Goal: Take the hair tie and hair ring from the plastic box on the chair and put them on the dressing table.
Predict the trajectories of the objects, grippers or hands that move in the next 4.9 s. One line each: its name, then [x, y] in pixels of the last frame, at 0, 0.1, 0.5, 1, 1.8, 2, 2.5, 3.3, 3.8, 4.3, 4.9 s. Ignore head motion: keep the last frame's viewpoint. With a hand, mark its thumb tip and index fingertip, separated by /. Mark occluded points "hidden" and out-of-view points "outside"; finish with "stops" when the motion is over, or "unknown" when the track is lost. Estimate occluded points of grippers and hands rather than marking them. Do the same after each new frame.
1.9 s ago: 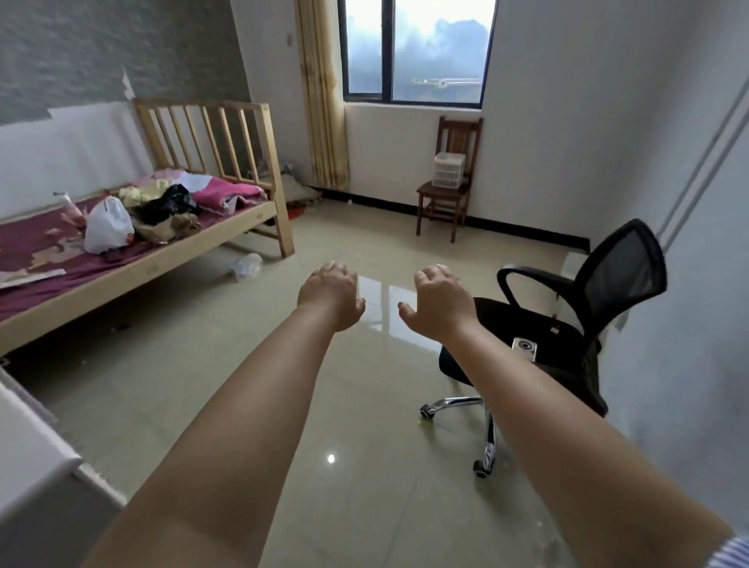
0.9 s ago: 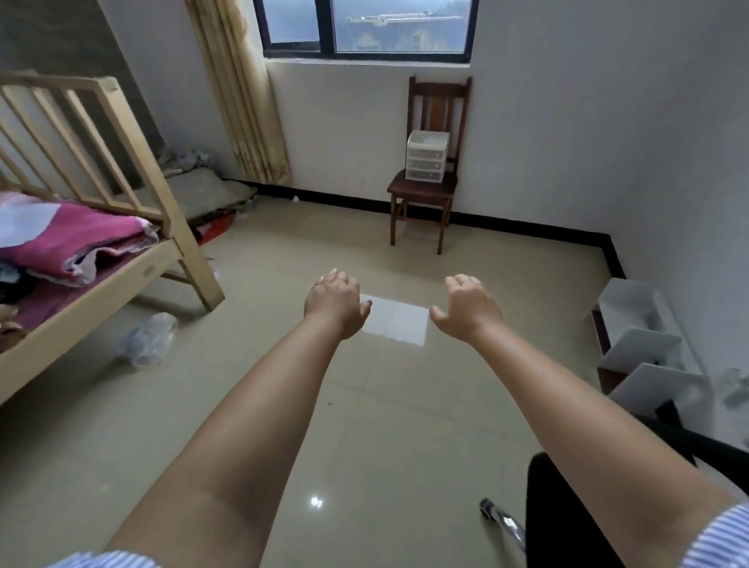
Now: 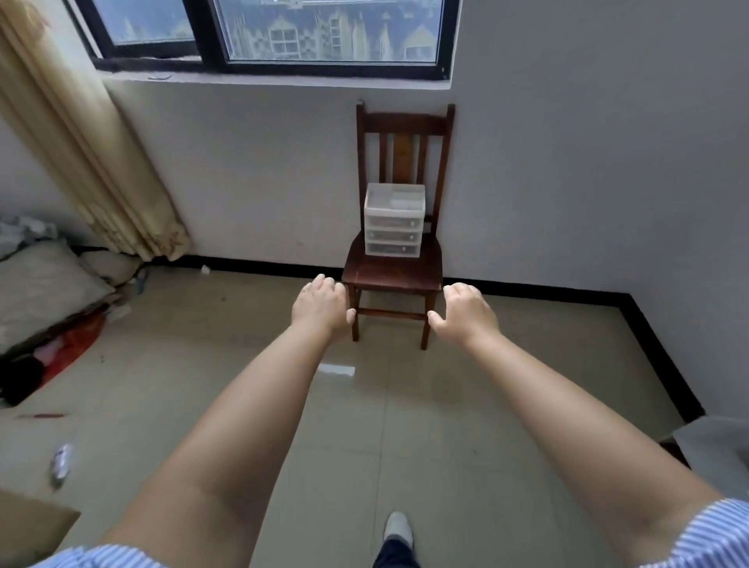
clear plastic box drawer: [392, 249] [392, 249] [392, 249] [389, 241] [397, 245] [395, 238] [396, 236] [396, 234] [381, 219] [364, 193] hidden
pale grey scrunchie: hidden hidden hidden hidden [384, 222] [384, 222] [382, 230] [400, 248] [382, 227] [291, 217] [26, 538]
yellow hair tie: hidden hidden hidden hidden [375, 183] [375, 183] [375, 183] [382, 183] [355, 173] [288, 191] [28, 489]
left hand: [352, 305]/[335, 283] [354, 266]/[339, 247] [353, 205]/[345, 202] [365, 209]/[366, 201] [365, 222]/[366, 209] [370, 237]/[366, 231] [364, 241]/[364, 235] [375, 228]/[378, 227] [353, 209]/[352, 209] [272, 238]/[269, 241] outside
right hand: [430, 311]/[447, 298] [426, 267]/[441, 263] [406, 211]/[414, 214] [393, 223]/[397, 228] [396, 243]/[388, 243] [389, 236]/[386, 236] [384, 232]/[384, 234] [398, 245]/[402, 247] [385, 226]/[385, 226] [317, 226]/[312, 218] [25, 530]/[29, 525]

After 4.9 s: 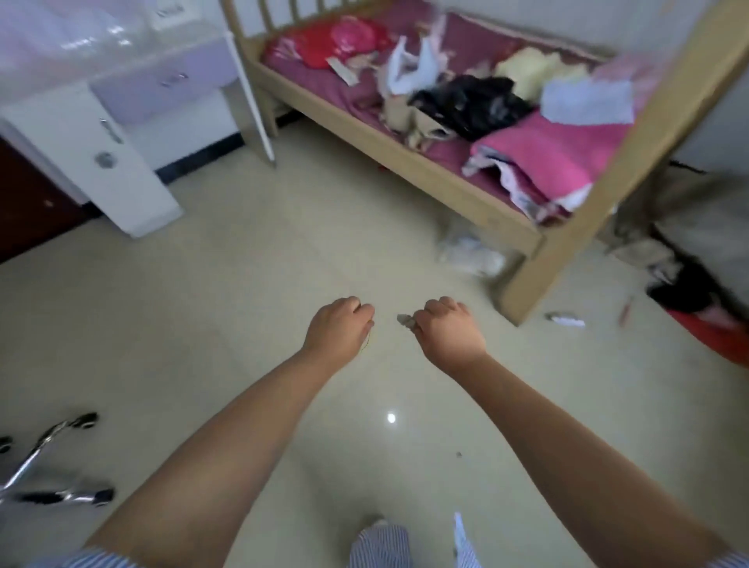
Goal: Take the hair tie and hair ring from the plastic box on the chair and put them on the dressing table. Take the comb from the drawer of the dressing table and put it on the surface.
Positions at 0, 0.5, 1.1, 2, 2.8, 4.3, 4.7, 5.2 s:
pale grey scrunchie: [406, 321] [301, 157] [186, 61] [62, 47] [46, 79] stops
yellow hair tie: [369, 336] [269, 150] [154, 62] hidden [5, 75] [14, 89] stops
lilac-fronted wooden drawer: [167, 82] [167, 82] [167, 82] [167, 82] [167, 82] [176, 74] [180, 81] [185, 103]
teal wide-tooth comb: hidden hidden hidden hidden hidden [125, 59] [125, 59] [131, 75]
teal tail comb: hidden hidden hidden hidden hidden [135, 64] [135, 64] [147, 88]
left hand: [358, 335]/[353, 331] [268, 148]/[264, 153] [160, 94]/[149, 79] [21, 54]/[26, 59] [21, 93]/[14, 89] [123, 96]/[121, 89] [129, 106]/[128, 96] [137, 103]/[134, 103]
right hand: [413, 320]/[422, 322] [314, 171]/[316, 161] [197, 71]/[199, 60] [60, 37]/[65, 43] [65, 72]/[63, 70] [174, 85]/[169, 79] [180, 92]/[177, 80] [171, 96]/[174, 100]

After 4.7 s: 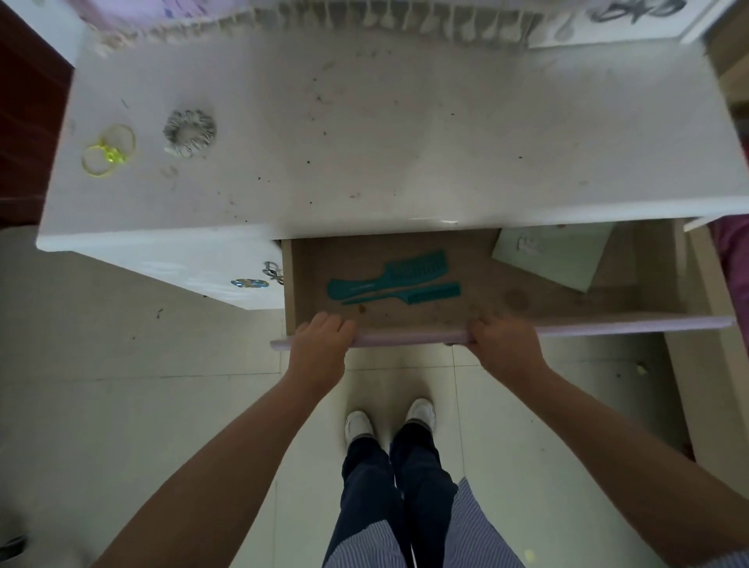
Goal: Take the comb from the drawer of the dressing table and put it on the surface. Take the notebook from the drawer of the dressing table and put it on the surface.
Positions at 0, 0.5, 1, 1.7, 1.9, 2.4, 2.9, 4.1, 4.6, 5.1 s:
lilac-fronted wooden drawer: [491, 293] [472, 302] stops
teal wide-tooth comb: [390, 275] [383, 274] [391, 280] [256, 144] [257, 138] [265, 138] [266, 156] stops
teal tail comb: [407, 295] [402, 295] [405, 295] [339, 168] [335, 162] [337, 142] stops
light green notebook: [552, 252] [552, 252] [552, 252] [552, 252] [552, 252] [552, 252] [555, 254] [597, 289] [491, 159] [468, 137]
left hand: [323, 380]/[337, 357] [357, 297]/[352, 280] [354, 296]/[353, 290] [256, 198]/[237, 183] [258, 207]/[249, 179] [275, 203]/[262, 176] [499, 201]/[495, 172] [530, 325]/[548, 322] [382, 222]/[379, 193] [326, 242]/[316, 207]
right hand: [472, 375]/[490, 357] [442, 295]/[444, 291] [437, 295]/[434, 295] [345, 104]/[347, 129] [326, 115]/[332, 92] [331, 139]/[337, 113] [578, 286]/[581, 290] [643, 282]/[640, 288] [484, 196]/[480, 188] [462, 190]/[443, 190]

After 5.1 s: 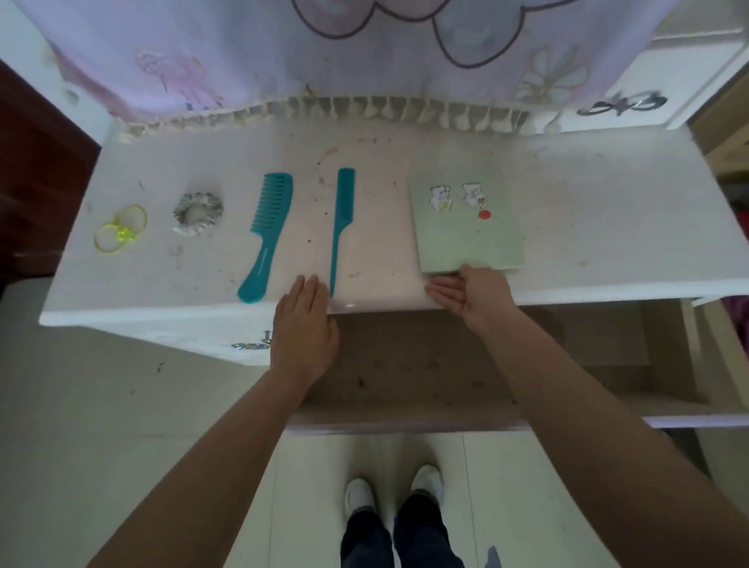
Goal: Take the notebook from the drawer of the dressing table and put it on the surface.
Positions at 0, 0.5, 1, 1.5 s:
lilac-fronted wooden drawer: [497, 375] [490, 370] [495, 349] [490, 321]
left hand: [323, 322]/[315, 286] [346, 468]/[342, 398] [325, 410]/[322, 339] [348, 365]/[350, 299]
right hand: [460, 271]/[441, 271] [503, 473]/[492, 408] [489, 385]/[515, 286] [498, 356]/[532, 307]

